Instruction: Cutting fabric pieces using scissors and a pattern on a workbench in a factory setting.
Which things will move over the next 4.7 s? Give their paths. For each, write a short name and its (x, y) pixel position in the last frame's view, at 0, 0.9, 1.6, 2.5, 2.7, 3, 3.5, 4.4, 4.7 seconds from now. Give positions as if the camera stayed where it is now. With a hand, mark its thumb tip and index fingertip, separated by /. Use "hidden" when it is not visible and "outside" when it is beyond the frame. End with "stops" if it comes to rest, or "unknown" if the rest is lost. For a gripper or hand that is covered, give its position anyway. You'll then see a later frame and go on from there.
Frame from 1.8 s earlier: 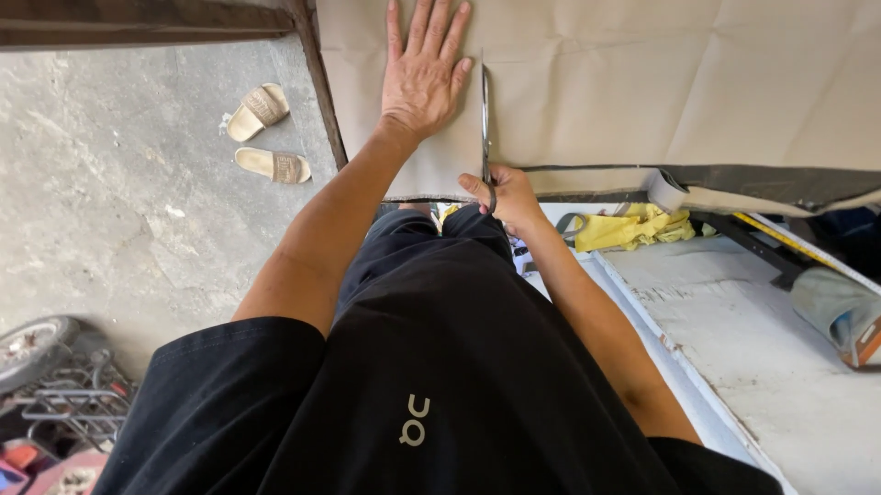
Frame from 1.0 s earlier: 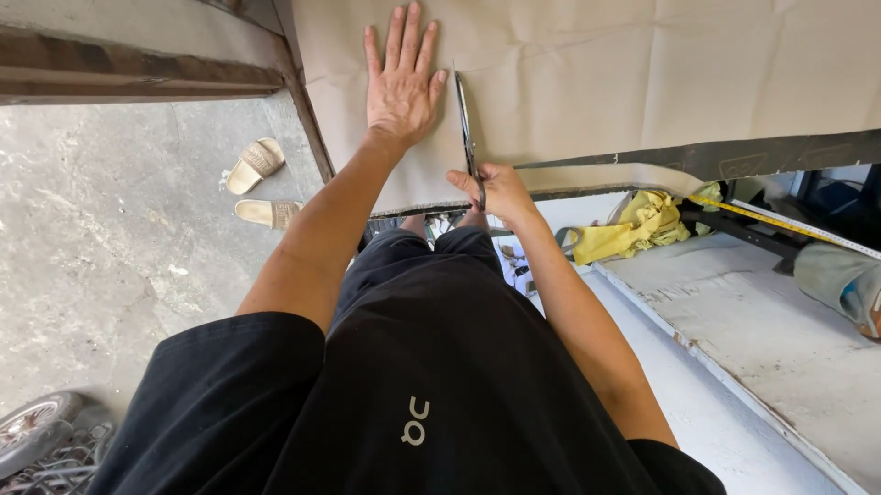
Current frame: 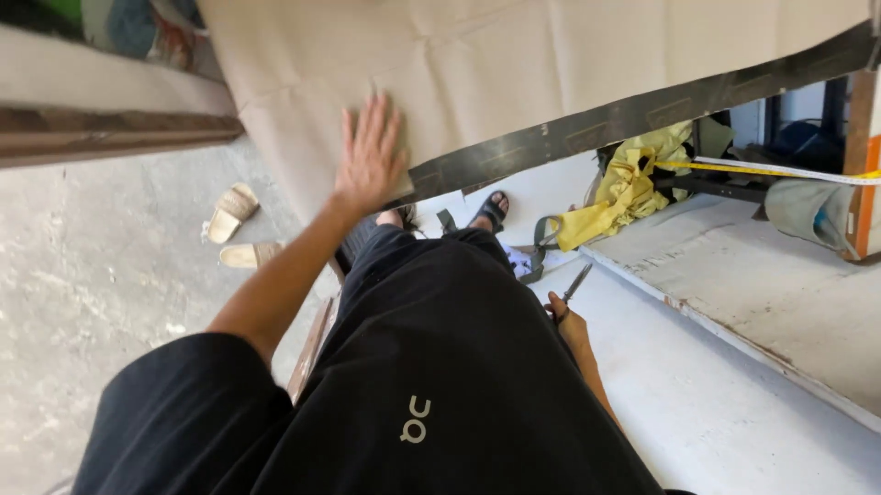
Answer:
metal tailor's scissors: (567, 296) (605, 159) (736, 124) (795, 97) (793, 97) (842, 113) outside outside outside
black plywood board with gold logos: (564, 138) (545, 143) (554, 122) (552, 145) (558, 141) (593, 126) stops
left hand: (411, 152)/(403, 107) (413, 177)/(415, 179) (533, 123)/(529, 118) (609, 135)/(597, 133) (624, 153)/(609, 150) (688, 179)/(675, 174) outside outside outside
right hand: (551, 295)/(544, 310) (601, 130)/(588, 148) (729, 107)/(716, 117) (772, 82)/(757, 92) (774, 81)/(757, 92) (819, 109)/(801, 122) (760, 17)/(770, 24) outside outside

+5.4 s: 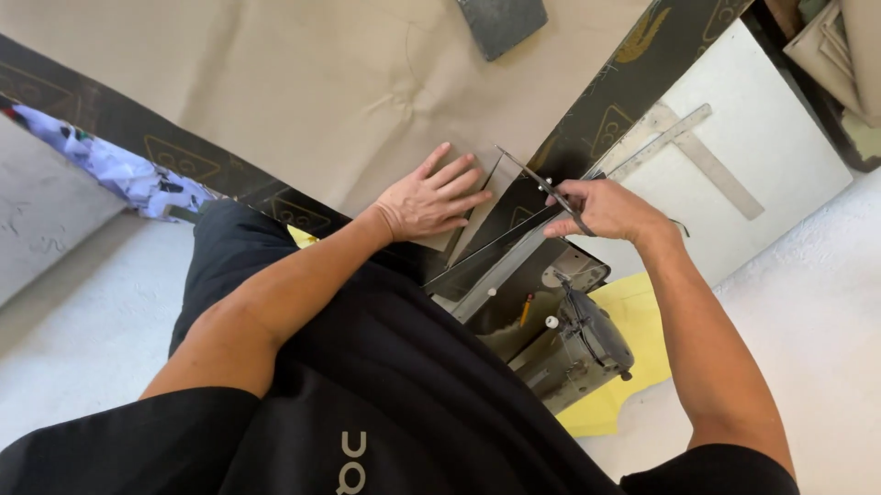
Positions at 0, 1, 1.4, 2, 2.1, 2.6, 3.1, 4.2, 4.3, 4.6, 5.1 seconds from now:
metal tailor's scissors: (548, 188) (551, 184) (543, 188) (542, 187) (536, 183) (530, 172) (514, 155) (472, 130) (471, 129) (462, 130) (436, 117)
left hand: (469, 222)/(489, 193) (472, 229)/(491, 197) (438, 255)/(427, 245) (470, 196)/(467, 135) (469, 195)/(466, 135) (469, 192)/(467, 134) (470, 191)/(460, 131) (412, 129)/(387, 35) (411, 129)/(386, 34) (402, 116)/(384, 38) (391, 102)/(379, 34)
right hand: (543, 235)/(552, 209) (553, 232)/(567, 214) (542, 237)/(549, 218) (540, 232)/(548, 219) (532, 227)/(541, 214) (524, 222)/(550, 209) (507, 205)/(538, 192) (466, 184)/(494, 171) (466, 181)/(497, 171) (452, 179)/(479, 173) (421, 171)/(451, 172)

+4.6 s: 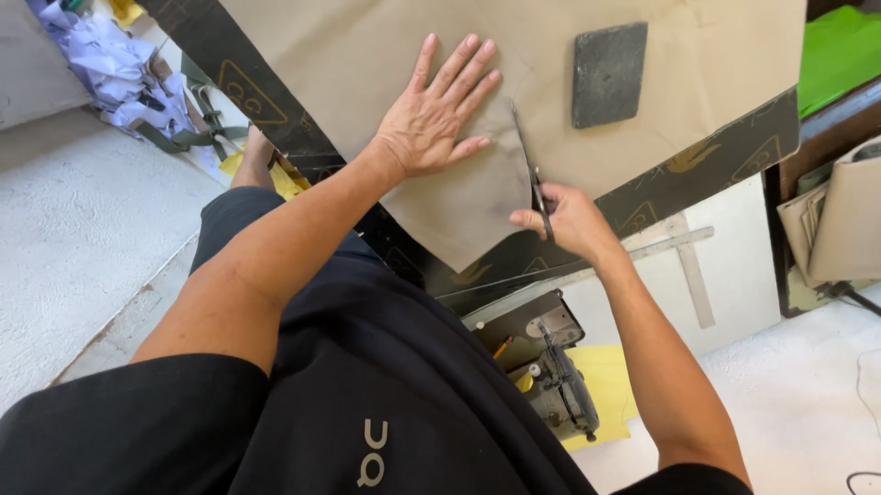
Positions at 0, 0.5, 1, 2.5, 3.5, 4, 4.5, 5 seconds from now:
metal tailor's scissors: (533, 176) (518, 157) (503, 131) (507, 93) (566, 96) (548, 83) (536, 70) (524, 50)
left hand: (494, 145)/(504, 71) (489, 128)/(502, 66) (487, 126)/(499, 65) (476, 120)/(487, 69) (484, 127)/(492, 66) (476, 124)/(492, 69) outside outside
right hand: (509, 215)/(530, 218) (489, 199)/(509, 208) (461, 168)/(467, 177) (475, 108)/(459, 135) (554, 151)/(571, 145) (537, 145)/(558, 128) (526, 130)/(547, 127) (515, 115)/(547, 111)

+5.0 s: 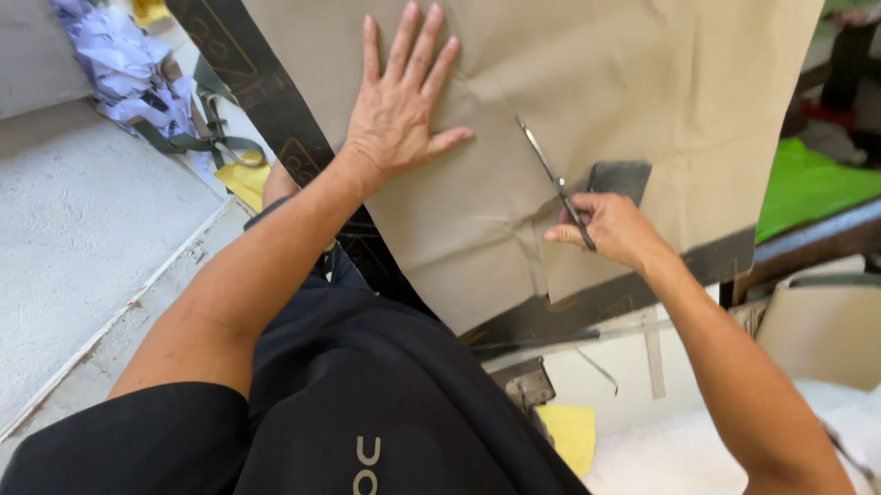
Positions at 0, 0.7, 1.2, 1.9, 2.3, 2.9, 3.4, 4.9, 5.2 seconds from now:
metal tailor's scissors: (557, 184) (528, 135) (511, 110) (497, 78) (480, 42) (464, 5) outside outside outside
left hand: (481, 133)/(461, 34) (477, 133)/(458, 33) (473, 133)/(453, 31) (471, 133)/(451, 29) (463, 128)/(447, 35) outside outside outside outside
right hand: (543, 235)/(569, 235) (512, 189)/(525, 180) (494, 164)/(525, 159) (475, 134)/(496, 136) (458, 110)/(502, 114) (441, 74)/(475, 73) (422, 37)/(454, 35) outside outside

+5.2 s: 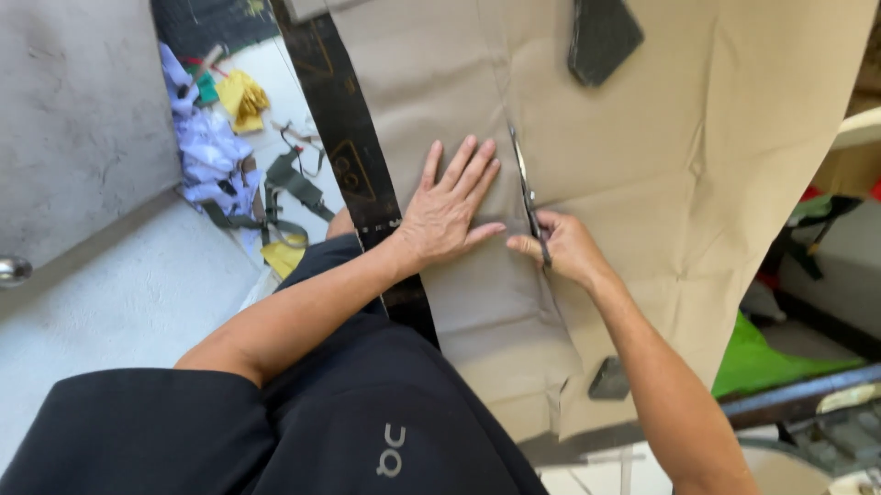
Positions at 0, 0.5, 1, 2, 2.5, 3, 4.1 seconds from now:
metal tailor's scissors: (529, 197) (524, 176) (521, 150) (512, 111) (509, 116) (509, 100) (484, 31)
left hand: (507, 230)/(499, 163) (470, 84)/(459, 8) stops
right hand: (501, 243)/(526, 244) (498, 221)/(537, 219) (494, 197)/(517, 194) (484, 155)/(505, 156) (477, 161)/(510, 170) (485, 147)/(511, 154) (449, 76)/(482, 95)

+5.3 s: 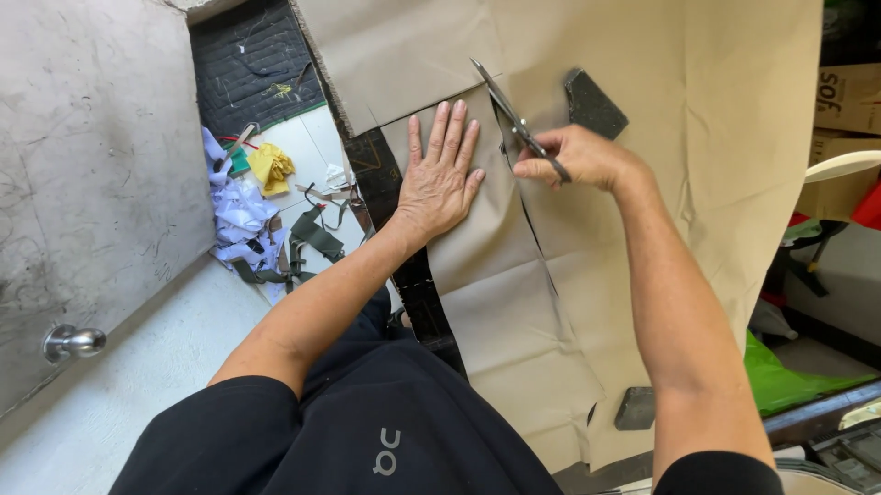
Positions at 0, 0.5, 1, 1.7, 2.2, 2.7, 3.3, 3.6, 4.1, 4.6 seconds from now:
metal tailor's scissors: (519, 127) (522, 106) (523, 105) (559, 430) (569, 486) stops
long cut beige fabric piece: (507, 313) (507, 313) (506, 314) (492, 297) (483, 291) (528, 381) (525, 355) stops
left hand: (485, 172)/(478, 121) (483, 172)/(478, 122) (486, 178)/(483, 126) (425, 139)/(417, 124) (470, 133)/(473, 100) (515, 412)/(544, 396) (477, 424)/(502, 417) (481, 438)/(509, 430) (477, 432)/(504, 430) (488, 451)/(511, 443)
right hand: (510, 172)/(522, 165) (528, 148)/(533, 139) (528, 149)/(533, 135) (551, 450)/(557, 451) outside (525, 449)/(557, 446) outside outside outside outside

